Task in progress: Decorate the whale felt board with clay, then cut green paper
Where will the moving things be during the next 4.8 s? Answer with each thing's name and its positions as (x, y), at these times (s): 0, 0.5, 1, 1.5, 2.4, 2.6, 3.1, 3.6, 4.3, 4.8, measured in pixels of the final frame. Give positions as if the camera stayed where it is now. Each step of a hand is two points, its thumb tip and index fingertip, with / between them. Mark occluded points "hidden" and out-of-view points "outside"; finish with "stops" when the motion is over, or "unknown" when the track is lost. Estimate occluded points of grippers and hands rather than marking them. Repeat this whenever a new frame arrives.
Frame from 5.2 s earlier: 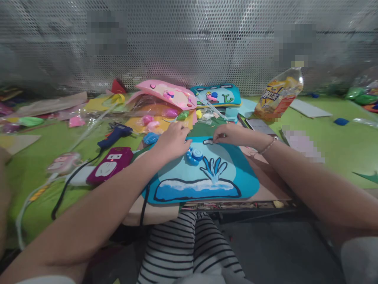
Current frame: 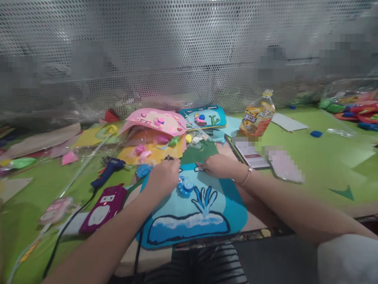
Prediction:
black clay in plastic wrap: (169, 159) (169, 159) (169, 159) (169, 159) (167, 149) (170, 150) stops
left hand: (177, 166)/(178, 166) (177, 166)/(179, 167) (230, 282)/(237, 244) (217, 254)/(230, 241) (217, 253)/(231, 242) (215, 255)/(230, 242) (215, 255)/(227, 243) (211, 249)/(222, 240) (208, 246)/(221, 236) (210, 247)/(223, 240)
right hand: (203, 167)/(203, 169) (206, 165)/(199, 161) (206, 169)/(197, 167) (207, 168)/(197, 164) (178, 160)/(165, 154) (189, 161)/(181, 161) (203, 164)/(195, 166) (205, 165)/(198, 168) (205, 174)/(195, 177) (204, 175)/(195, 179)

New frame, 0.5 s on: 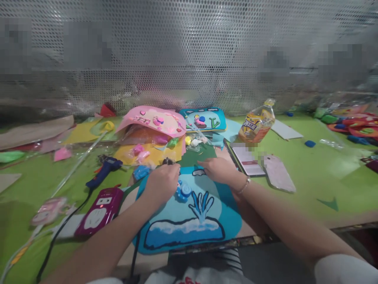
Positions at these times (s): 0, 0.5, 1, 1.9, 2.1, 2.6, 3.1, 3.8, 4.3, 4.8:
black clay in plastic wrap: (168, 162) (168, 162) (168, 162) (166, 151) (169, 152) stops
left hand: (176, 171)/(178, 171) outside/(232, 251) (212, 260)/(225, 247) (212, 259)/(225, 248) (209, 260)/(224, 248) (209, 259)/(221, 249) (206, 254)/(217, 246) (203, 251)/(216, 242) (205, 252)/(218, 245) (204, 251)/(216, 242)
right hand: (205, 170)/(197, 165) (205, 173)/(196, 170) (205, 172)/(195, 167) (177, 165)/(165, 157) (188, 166)/(180, 165) (202, 169)/(194, 171) (204, 171)/(197, 173) (203, 179)/(193, 182) (202, 180)/(194, 184) (206, 174)/(196, 170)

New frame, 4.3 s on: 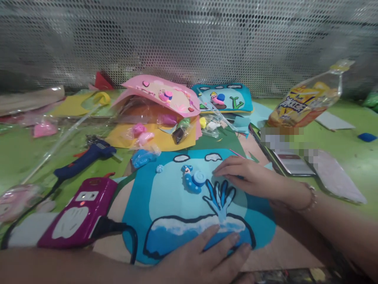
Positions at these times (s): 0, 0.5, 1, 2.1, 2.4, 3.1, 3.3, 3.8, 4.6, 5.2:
left hand: (232, 280)/(251, 273) (231, 279)/(248, 267) (228, 280)/(248, 266) (229, 278)/(250, 266) (229, 275)/(249, 266) (224, 271)/(245, 262) (225, 274)/(247, 264) stops
right hand: (226, 176)/(213, 179) (230, 167)/(215, 161) (227, 171)/(213, 164) (218, 172)/(206, 161) (216, 176)/(205, 162) (230, 164)/(217, 154) (229, 165)/(217, 155) (226, 167)/(215, 155) (227, 162)/(216, 152) (229, 165)/(220, 159)

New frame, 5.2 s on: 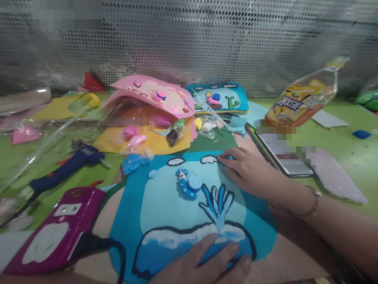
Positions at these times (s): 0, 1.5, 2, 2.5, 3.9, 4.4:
right hand: (226, 168)/(216, 161) (228, 167)/(218, 162) (228, 169)/(215, 161) (226, 172)/(212, 163) (215, 169)/(205, 155) (216, 169)/(206, 157)

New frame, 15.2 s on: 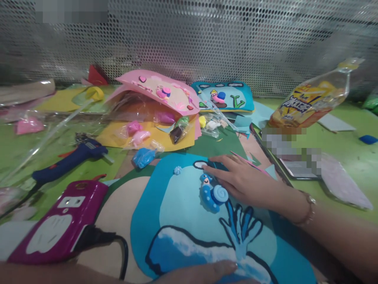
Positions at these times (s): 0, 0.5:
right hand: (220, 180)/(202, 170) (228, 162)/(220, 152)

